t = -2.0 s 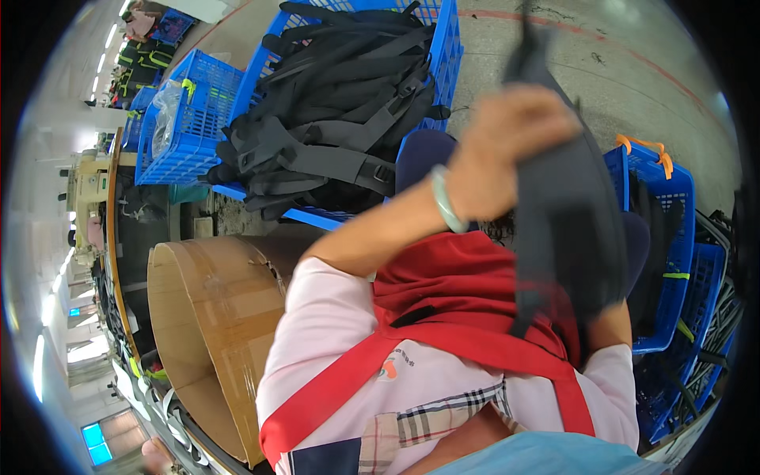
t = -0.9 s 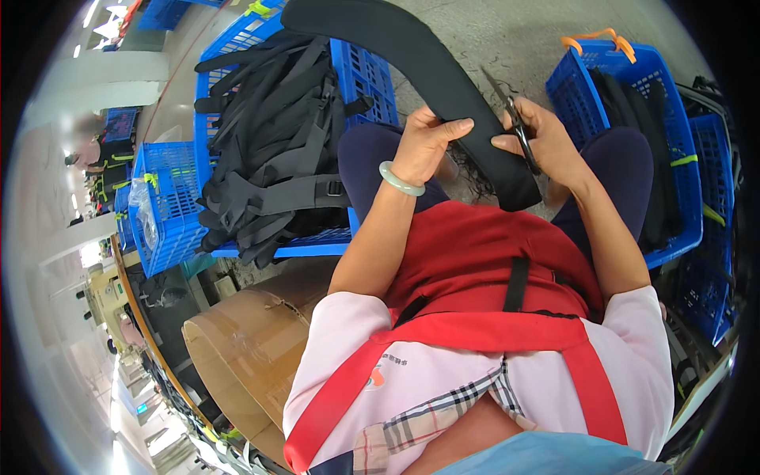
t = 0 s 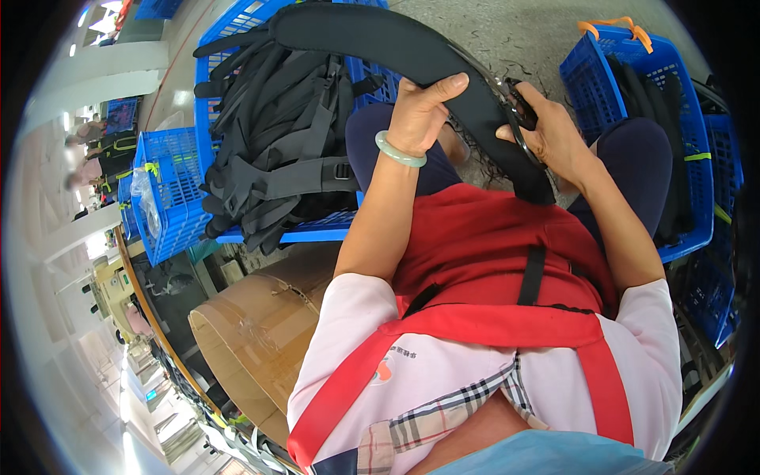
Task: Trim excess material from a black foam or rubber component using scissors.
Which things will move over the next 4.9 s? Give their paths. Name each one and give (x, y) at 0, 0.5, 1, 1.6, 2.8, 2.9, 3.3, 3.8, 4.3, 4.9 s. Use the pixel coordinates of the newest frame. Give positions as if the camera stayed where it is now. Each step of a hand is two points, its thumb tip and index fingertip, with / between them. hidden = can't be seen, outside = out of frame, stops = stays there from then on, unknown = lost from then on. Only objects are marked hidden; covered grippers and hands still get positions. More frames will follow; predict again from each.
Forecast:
black-handled scissors: (503, 100) (509, 99) (502, 103) (503, 108) (497, 98) (496, 96) (497, 96) (500, 100) (501, 94) (558, 49)
black padded shoulder strap: (442, 65) (442, 64) (428, 61) (430, 64) (430, 67) (434, 68) (433, 68) (439, 71) (450, 75) (518, 116)
left hand: (459, 82)/(455, 69) (466, 85)/(458, 71) (448, 72)/(441, 60) (446, 74)/(438, 64) (447, 79)/(438, 66) (456, 83)/(445, 68) (450, 81)/(441, 68) (453, 81)/(443, 69) (472, 91)/(462, 75) (527, 143)/(524, 131)
right hand: (497, 135)/(511, 101) (501, 132)/(515, 112) (495, 135)/(511, 113) (495, 133)/(511, 116) (489, 132)/(506, 111) (489, 134)/(507, 111) (492, 141)/(509, 106) (494, 138)/(507, 115) (491, 130)/(510, 112) (526, 64)/(535, 57)

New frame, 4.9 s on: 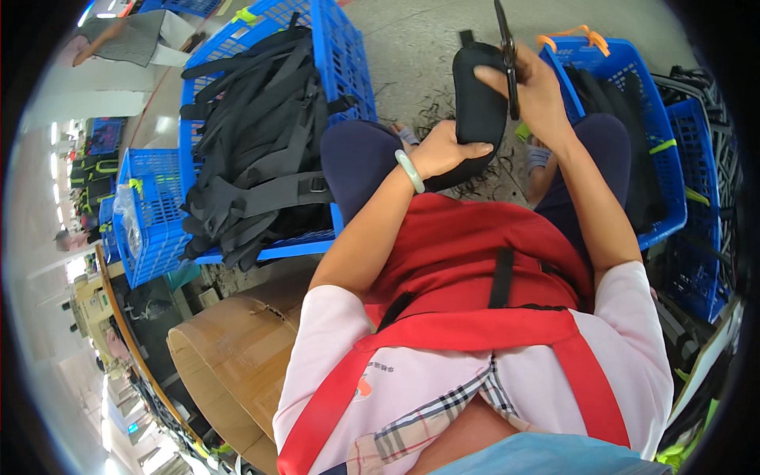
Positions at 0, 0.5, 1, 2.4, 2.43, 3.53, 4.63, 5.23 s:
black-handled scissors: (508, 53) (496, 84) (495, 117) (541, 117) (541, 117) (541, 104) (486, 126) (489, 87)
black padded shoulder strap: (479, 119) (448, 145) (448, 142) (472, 163) (472, 164) (480, 177) hidden (475, 146)
left hand: (489, 145)/(487, 135) (444, 101)/(445, 97) (444, 97)/(442, 92) (487, 130)/(490, 121) (487, 131)/(491, 121) (505, 149)/(511, 131) unknown
right hand: (480, 69)/(489, 64) (488, 122)/(500, 105) (488, 162)/(516, 130) (546, 156)/(561, 121) (545, 155)/(560, 120) (559, 137)/(561, 93) (475, 165)/(502, 130) (482, 117)/(492, 109)

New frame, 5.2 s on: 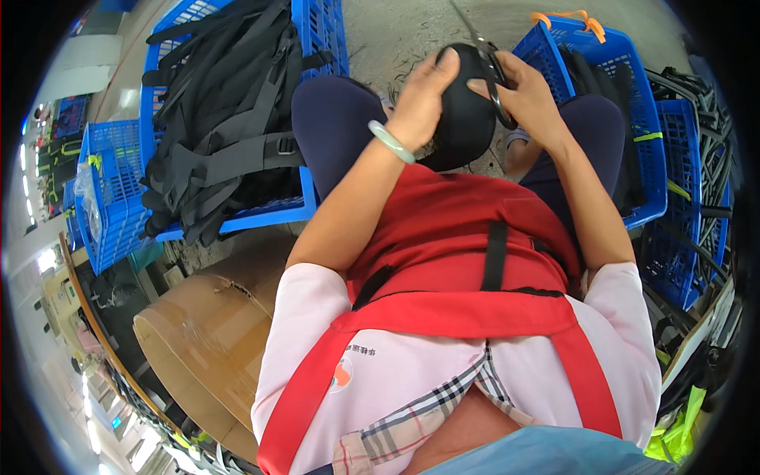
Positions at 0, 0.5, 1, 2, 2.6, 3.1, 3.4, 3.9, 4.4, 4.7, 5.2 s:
black-handled scissors: (486, 53) (601, 63) (539, 70) (505, 92) (504, 110) (498, 110) (496, 108) (507, 110) (497, 110) (493, 106) (492, 104)
black padded shoulder strap: (465, 113) (435, 33) (373, 43) (376, 36) (388, 40) (389, 42) (388, 41) (387, 44) (390, 44) stops
left hand: (451, 54)/(460, 52) (391, 42)/(400, 32) (390, 46)/(378, 24) (423, 75)/(415, 51) (434, 81)/(427, 59) (438, 82)/(429, 62) (437, 82)/(427, 64) (434, 82)/(426, 60) (437, 83)/(428, 60) stops
right hand: (476, 82)/(486, 76) (562, 66)/(568, 80) (507, 88)/(510, 87) (499, 142)/(509, 109) (509, 164)/(521, 121) (498, 155)/(511, 122) (495, 159)/(509, 121) (508, 166)/(514, 123) (492, 151)/(512, 124) (487, 142)/(507, 123) (488, 133)/(503, 114)

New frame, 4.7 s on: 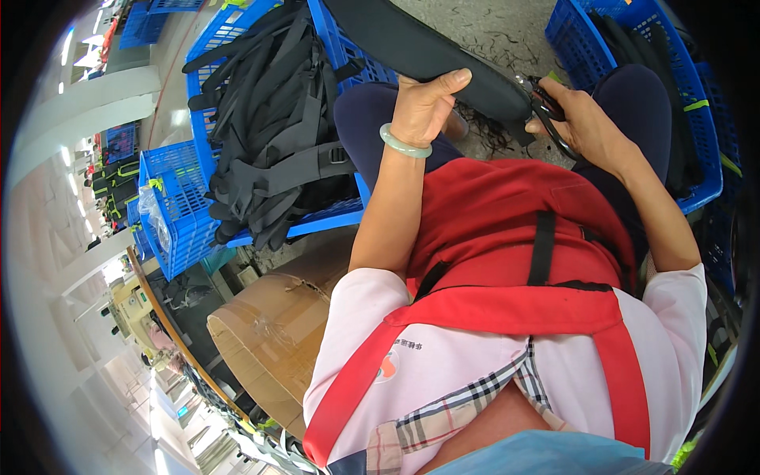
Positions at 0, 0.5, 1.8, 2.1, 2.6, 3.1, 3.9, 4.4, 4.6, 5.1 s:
black-handled scissors: (528, 90) (527, 87) (543, 105) (550, 82) (502, 76) (507, 80) (501, 79) (501, 77) (506, 73) (675, 62)
black padded shoulder strap: (407, 45) (411, 45) (422, 68) (459, 88) (462, 88) (468, 88) (466, 89) (473, 96) (474, 94) (620, 88)
left hand: (466, 78)/(451, 56) (467, 81)/(455, 57) (400, 43)/(402, 34) (418, 57)/(418, 43) (446, 70)/(430, 52) (448, 71)/(435, 51) (445, 69)/(437, 54) (450, 68)/(443, 55) (450, 63)/(441, 48) (451, 58)/(461, 46)
right hand: (527, 130)/(547, 105) (529, 119)/(541, 97) (557, 123)/(557, 108) (545, 100)/(542, 78) (520, 116)/(518, 76) (516, 108)/(515, 78) (504, 111)/(508, 91) (500, 104)/(505, 88) (505, 94)/(510, 83) (653, 53)/(646, 55)

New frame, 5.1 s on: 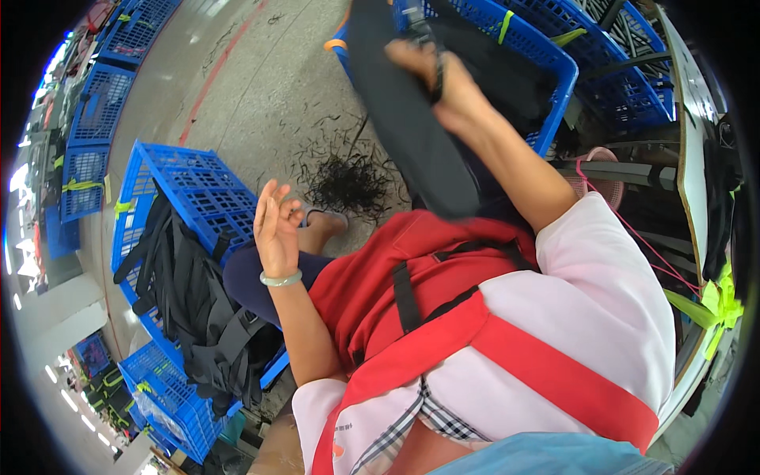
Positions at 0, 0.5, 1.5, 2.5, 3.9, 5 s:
black-handled scissors: (422, 33) (457, 79) (341, 90) (296, 130) (291, 188) (293, 190)
black padded shoulder strap: (401, 107) (431, 51) hidden hidden hidden hidden
black padded shoulder strap: (234, 336) (226, 329) (209, 311) (267, 172) (258, 191) (260, 192)
left hand: (269, 202)/(274, 181) (304, 199)/(303, 185) (238, 308)/(230, 307) (246, 199)/(235, 191) (231, 209)/(223, 206) (236, 212)/(225, 208)
right hand: (397, 50)/(396, 58) (462, 76)/(459, 78) (346, 112)/(350, 106) (296, 167)/(311, 166) (309, 219)/(303, 184) (299, 219)/(310, 190)

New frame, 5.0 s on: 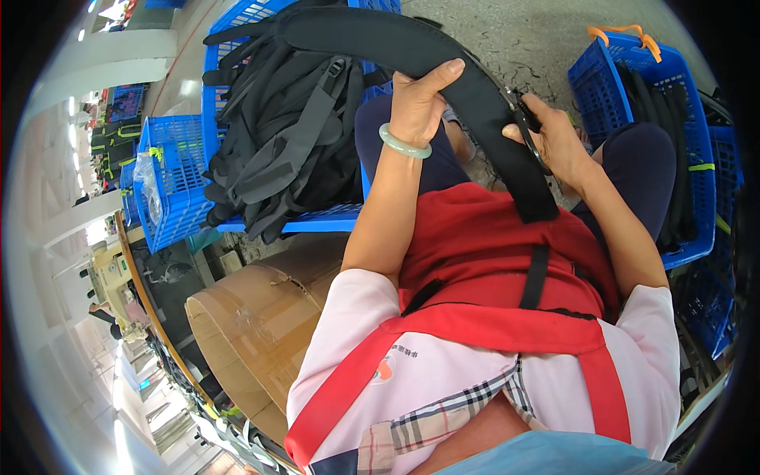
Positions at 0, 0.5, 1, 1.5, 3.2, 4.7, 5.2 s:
black-handled scissors: (514, 104) (519, 105) (521, 101) (524, 96) (558, 47) (559, 122) (581, 133)
black padded shoulder strap: (457, 71) (467, 76) (468, 78) (470, 81) (504, 89) (504, 142) (515, 158)
left hand: (459, 68)/(450, 54) (468, 77)/(460, 61) (459, 69)/(453, 56) (470, 79)/(461, 65) (521, 114)/(513, 87) (507, 100)/(504, 88) (532, 123)/(533, 106)
right hand: (503, 132)/(522, 118) (508, 136)/(527, 122) (512, 132)/(528, 118) (514, 130)/(535, 112) (524, 68)/(535, 60) (543, 161)/(570, 141) (573, 177)/(597, 161)

